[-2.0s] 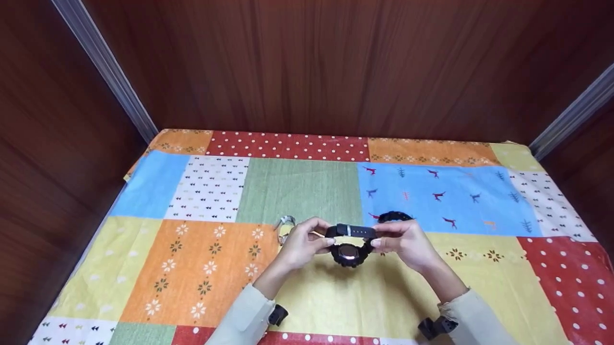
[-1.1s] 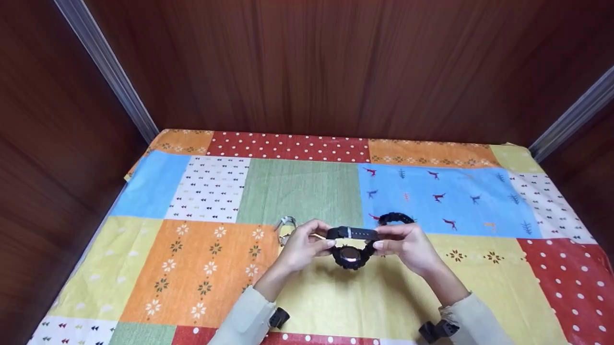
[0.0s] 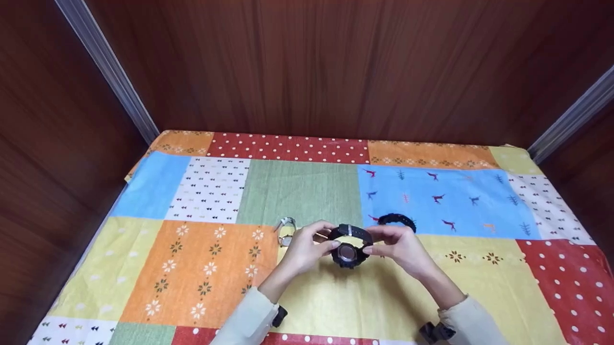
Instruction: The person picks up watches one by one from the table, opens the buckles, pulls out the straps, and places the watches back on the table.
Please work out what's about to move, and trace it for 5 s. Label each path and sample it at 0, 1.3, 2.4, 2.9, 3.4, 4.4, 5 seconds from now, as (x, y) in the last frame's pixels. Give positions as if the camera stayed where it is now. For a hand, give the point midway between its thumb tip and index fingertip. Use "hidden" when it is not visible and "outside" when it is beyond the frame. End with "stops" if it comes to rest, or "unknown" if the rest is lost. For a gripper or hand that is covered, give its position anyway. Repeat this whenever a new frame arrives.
black sports watch: (349, 247) (349, 248) (348, 250) (340, 249) (340, 247) (341, 238) (341, 238)
left hand: (343, 234) (341, 234) (334, 226) (333, 224) (333, 225) (316, 221) (287, 211)
right hand: (367, 239) (372, 236) (375, 226) (362, 229) (363, 230) (369, 226) (355, 212)

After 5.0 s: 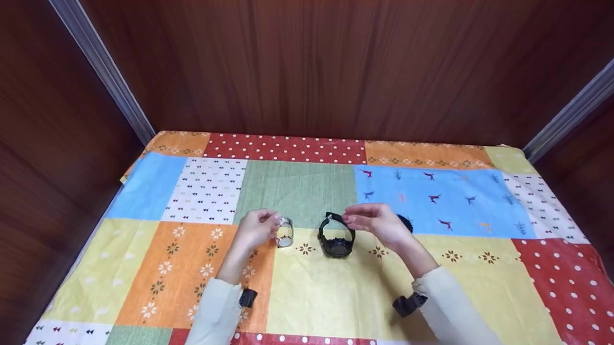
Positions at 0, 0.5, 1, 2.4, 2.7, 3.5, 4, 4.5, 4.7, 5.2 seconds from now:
white-strap wristwatch: (285, 234) (285, 234) (285, 234) (291, 229) (301, 224) (331, 221) (339, 223) (341, 224) (343, 224) (346, 215)
left hand: (284, 212) (275, 220) (277, 228) (287, 225) (299, 223) (328, 221) (337, 223) (338, 224) (339, 223) (342, 211)
right hand: (352, 212) (319, 222) (306, 234) (308, 233) (320, 228) (350, 222) (361, 224) (362, 224) (363, 224) (363, 217)

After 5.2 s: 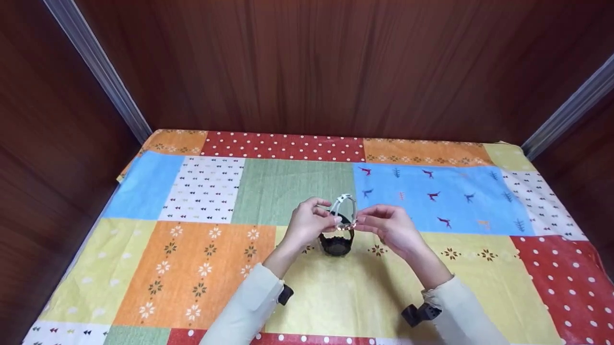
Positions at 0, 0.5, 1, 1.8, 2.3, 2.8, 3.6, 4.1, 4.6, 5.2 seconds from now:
left hand: (341, 210) (341, 210) (345, 212) (348, 213) (352, 213) (352, 215) (353, 217) (350, 218) (347, 221) (341, 223)

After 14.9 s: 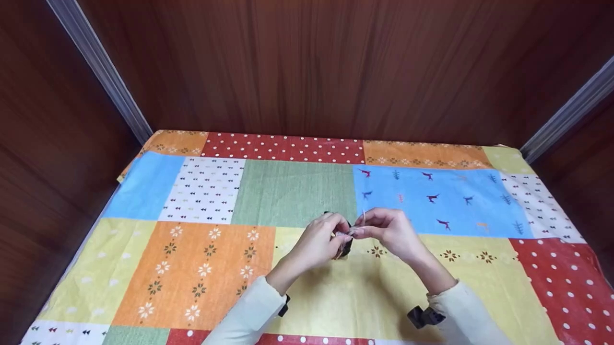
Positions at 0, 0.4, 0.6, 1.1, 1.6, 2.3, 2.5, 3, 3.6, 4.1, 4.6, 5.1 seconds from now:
left hand: (354, 232) (353, 232) (354, 232) (357, 235) (354, 232) (349, 235) (348, 234) (348, 233) (349, 232) (345, 221) (338, 217) (332, 217)

